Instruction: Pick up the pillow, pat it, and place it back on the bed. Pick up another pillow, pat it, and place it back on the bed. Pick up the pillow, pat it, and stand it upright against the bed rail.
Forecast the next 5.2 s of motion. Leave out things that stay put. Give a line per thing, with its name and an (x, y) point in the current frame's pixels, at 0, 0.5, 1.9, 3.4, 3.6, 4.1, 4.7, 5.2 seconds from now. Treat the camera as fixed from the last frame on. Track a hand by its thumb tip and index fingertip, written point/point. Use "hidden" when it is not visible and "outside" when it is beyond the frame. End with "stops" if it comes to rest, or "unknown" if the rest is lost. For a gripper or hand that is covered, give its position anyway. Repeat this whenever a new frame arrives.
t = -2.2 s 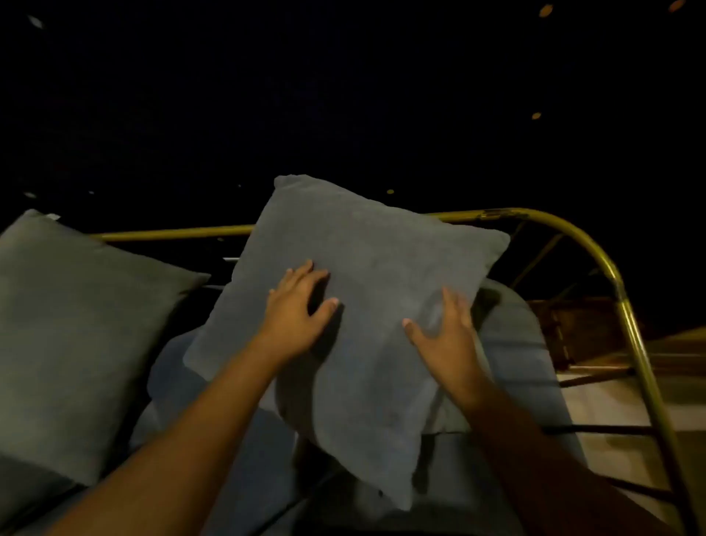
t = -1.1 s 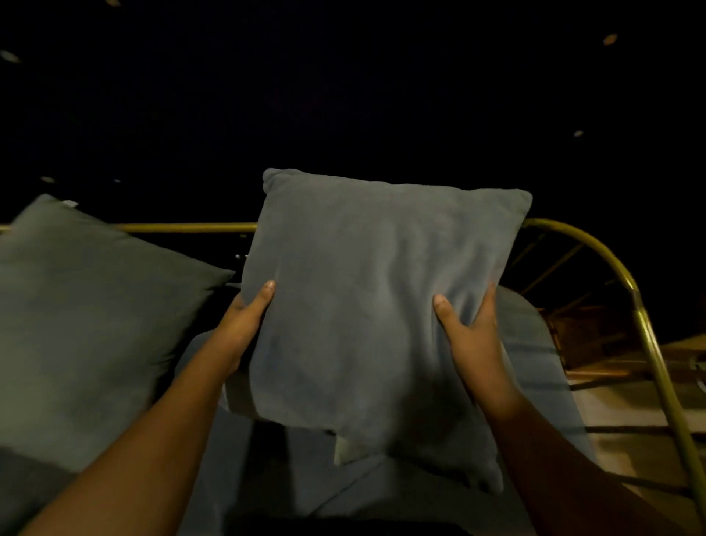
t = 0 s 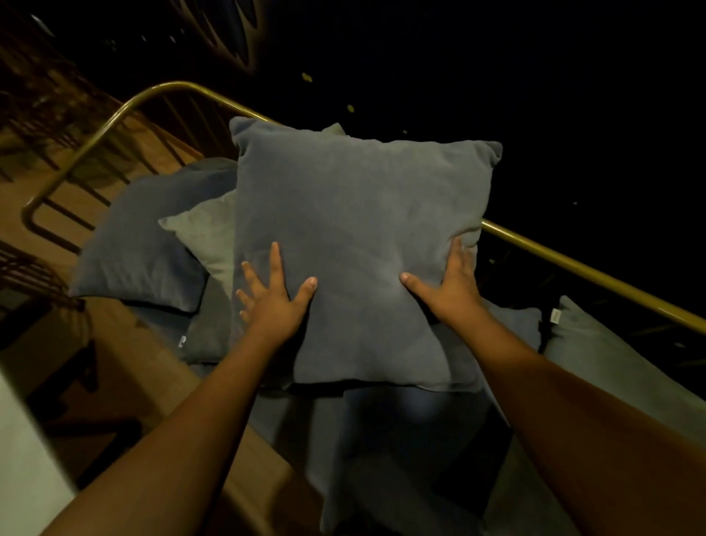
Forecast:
blue velvet pillow: (359, 254) (334, 269) (334, 269) (334, 269) (334, 269) (334, 269) (365, 260) (434, 266)
grey-green pillow with tag: (618, 387) (618, 387) (694, 504) outside stops
left hand: (315, 277)/(273, 242) (487, 388)/(477, 346) (687, 454)/(634, 397) outside/(648, 514) (614, 482)/(595, 440) (377, 278)/(362, 253) (289, 242)/(249, 229) (374, 273)/(310, 246)
right hand: (398, 273)/(455, 234) (558, 403)/(615, 363) outside outside (638, 504)/(628, 472) (437, 276)/(457, 251) (448, 239)/(459, 239) (560, 303)/(587, 275)

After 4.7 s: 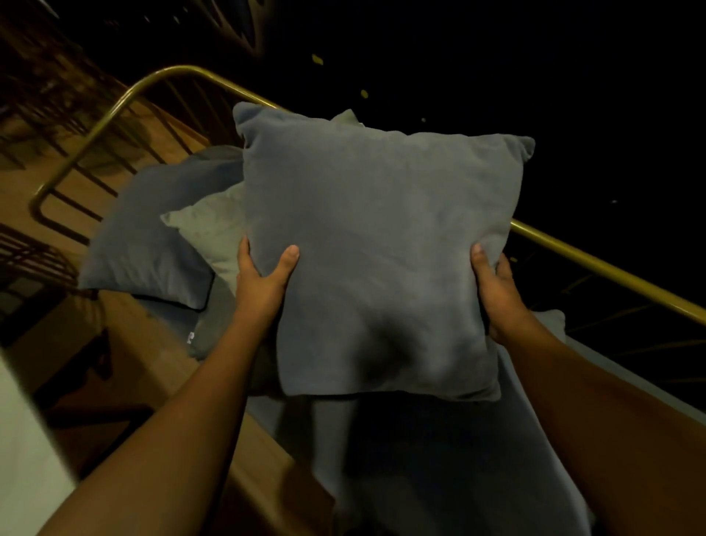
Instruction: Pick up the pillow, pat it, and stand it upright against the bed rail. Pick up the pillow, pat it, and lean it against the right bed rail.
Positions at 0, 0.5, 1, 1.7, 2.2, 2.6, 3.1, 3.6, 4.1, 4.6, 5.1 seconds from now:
blue velvet pillow: (377, 256) (466, 277) outside outside outside (668, 417) stops
grey-green pillow with tag: (212, 232) (212, 232) (212, 232) (212, 232) (212, 232) (212, 232) (212, 232) (212, 232) (263, 189) (287, 199) (325, 201)
left hand: (298, 245)/(255, 229) (393, 288)/(320, 252) outside outside outside (660, 513)/(637, 474) (401, 365)/(394, 344) (345, 328)/(343, 309) (303, 220)/(302, 194) (282, 193)/(266, 175) (289, 195)/(282, 176)
right hand: (472, 243)/(482, 240) (605, 324)/(634, 289) outside outside outside outside (498, 392)/(508, 379) (395, 338)/(409, 319) (346, 266)/(375, 261) (362, 248)/(390, 265) (394, 254)/(443, 248)

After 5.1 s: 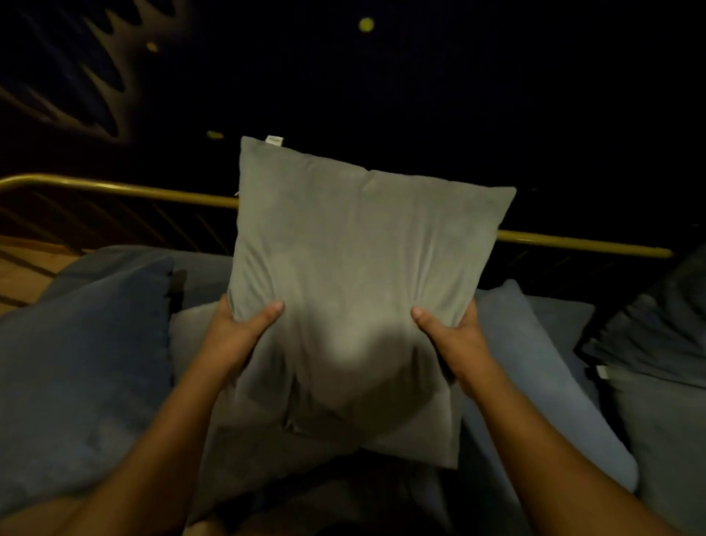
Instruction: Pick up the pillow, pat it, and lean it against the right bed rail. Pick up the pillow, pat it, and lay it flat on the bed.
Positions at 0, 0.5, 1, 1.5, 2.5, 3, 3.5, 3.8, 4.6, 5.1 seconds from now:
grey-green pillow with tag: (353, 298) (624, 291) outside outside outside stops
blue velvet pillow: (535, 376) (535, 376) (535, 376) (535, 376) (461, 401) (462, 403) (412, 340) (294, 308) (148, 313) (146, 331)
grey-green pillow with tag: (248, 431) (248, 431) (248, 431) (248, 431) (248, 431) (248, 431) (248, 431) (248, 431) (248, 431) (296, 386)
left hand: (283, 299)/(252, 278) (658, 379)/(599, 311) outside outside (453, 397)/(401, 403) (453, 389)/(416, 375) (416, 357)/(347, 333) (220, 338)/(137, 328) (117, 346)/(59, 324) (224, 444)/(212, 461)
right hand: (415, 311)/(447, 284) outside outside outside (529, 365)/(546, 349) (549, 363)/(567, 364) (533, 343)/(536, 326) (356, 312)/(375, 280) (159, 321)/(182, 270) (310, 364)/(333, 344)

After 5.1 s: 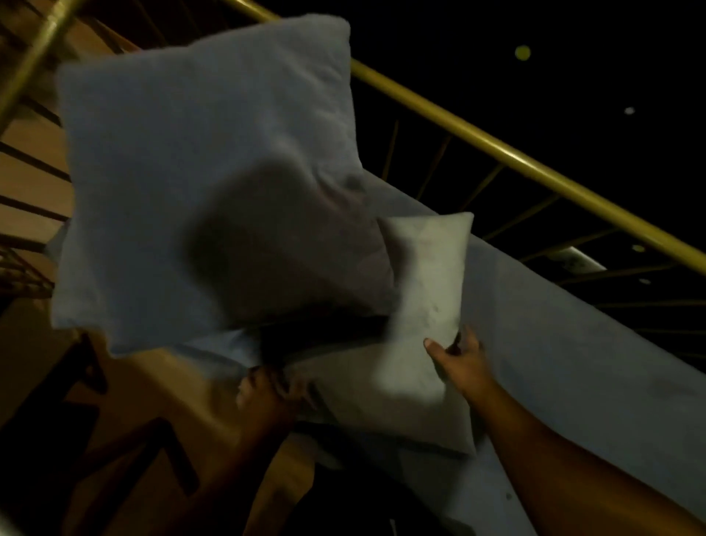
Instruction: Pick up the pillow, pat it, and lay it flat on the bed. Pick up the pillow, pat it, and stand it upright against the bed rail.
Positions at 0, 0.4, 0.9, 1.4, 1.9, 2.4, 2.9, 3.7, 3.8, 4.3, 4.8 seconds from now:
blue velvet pillow: (221, 188) (221, 188) (221, 188) (221, 188) (221, 188) (221, 188) (221, 188) (221, 188) (221, 188) (285, 214) (416, 174)
grey-green pillow with tag: (392, 354) (383, 346) (405, 332) (437, 365) (453, 395) (465, 418) (443, 410) stops
left hand: (301, 379)/(280, 382) (299, 361)/(280, 359) (368, 387)/(340, 376) (366, 350)/(338, 346) (443, 376)/(405, 349) (468, 413)/(424, 367) (461, 414)/(419, 360) (264, 192)/(252, 182) (219, 182)/(184, 159) (144, 186)/(108, 183) (312, 210)/(258, 152)
right hand: (419, 341)/(446, 325) (414, 370)/(442, 336) (466, 364)/(496, 341) (523, 388)/(542, 368) (567, 428)/(590, 410) (594, 499)/(630, 482) (548, 495)/(593, 481) (363, 219)/(378, 189) (330, 202)/(348, 167) (314, 182)/(361, 146) (508, 247)/(607, 183)

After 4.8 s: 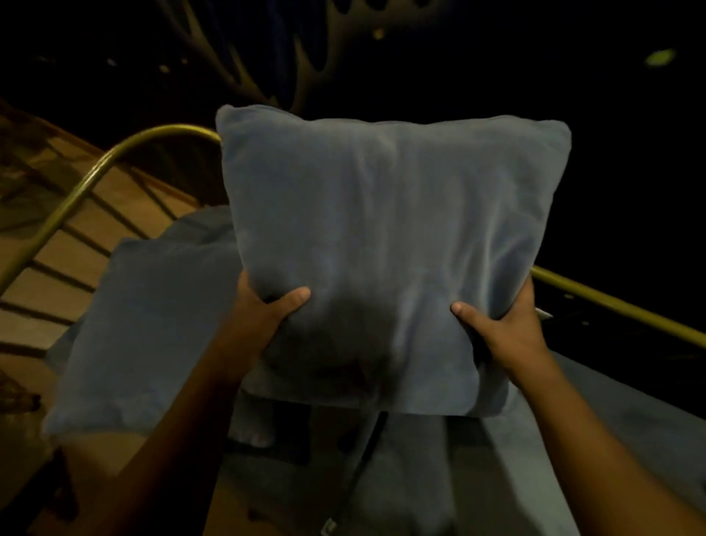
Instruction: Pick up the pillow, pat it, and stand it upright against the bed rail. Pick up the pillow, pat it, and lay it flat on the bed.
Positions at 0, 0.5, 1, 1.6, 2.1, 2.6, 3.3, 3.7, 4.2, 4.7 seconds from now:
blue velvet pillow: (386, 254) (562, 248) (490, 338) (507, 317) (534, 338) (534, 338) (534, 338) (534, 338) (534, 338) hidden
blue velvet pillow: (154, 332) (154, 332) (154, 332) (154, 332) (154, 332) (154, 332) (203, 328) (218, 292) (314, 253) (638, 362)
left hand: (310, 288)/(267, 251) (521, 295)/(481, 239) (455, 349)/(450, 338) (498, 348)/(455, 304) (443, 427)/(420, 392) (166, 328)/(158, 313) (109, 302)/(98, 315) (106, 260)/(103, 270) (170, 232)/(161, 207) (493, 359)/(454, 295)
right hand: (453, 301)/(509, 252) (679, 356)/outside (611, 422)/(615, 400) (616, 413)/(662, 398) (470, 412)/(475, 379) (236, 322)/(254, 307) (224, 289)/(264, 291) (257, 272)/(298, 268) (416, 290)/(499, 257) outside

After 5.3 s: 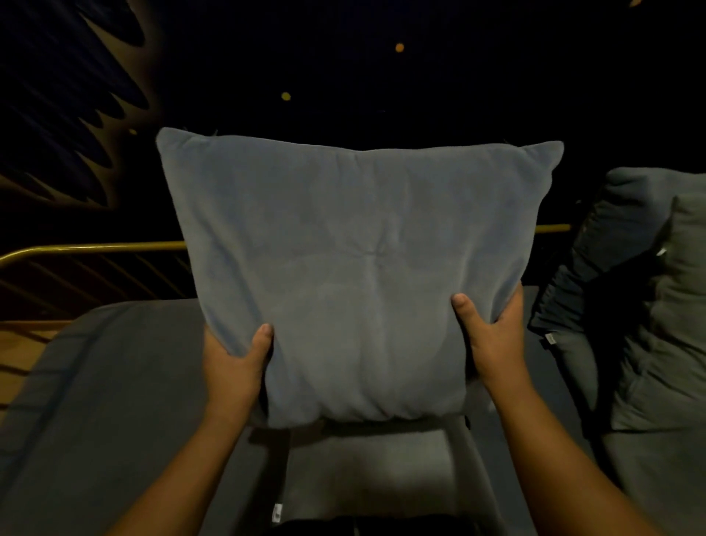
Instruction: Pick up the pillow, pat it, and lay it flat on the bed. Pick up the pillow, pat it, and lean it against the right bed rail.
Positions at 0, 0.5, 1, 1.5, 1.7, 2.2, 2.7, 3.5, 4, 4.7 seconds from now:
grey-green pillow with tag: (667, 320) (667, 320) (667, 320) (697, 277) (668, 271) (670, 268) (683, 225) outside outside outside
blue velvet pillow: (364, 276) (392, 324) (318, 274) stops
left hand: (269, 325)/(226, 296) (361, 347)/(299, 294) (663, 366)/(631, 309) outside/(642, 260) (681, 288)/(603, 263) (693, 273)/(620, 262) outside/(622, 174) outside/(545, 28) outside outside
right hand: (459, 294)/(501, 262) (457, 326)/(523, 296) (701, 330)/outside outside outside outside outside unknown

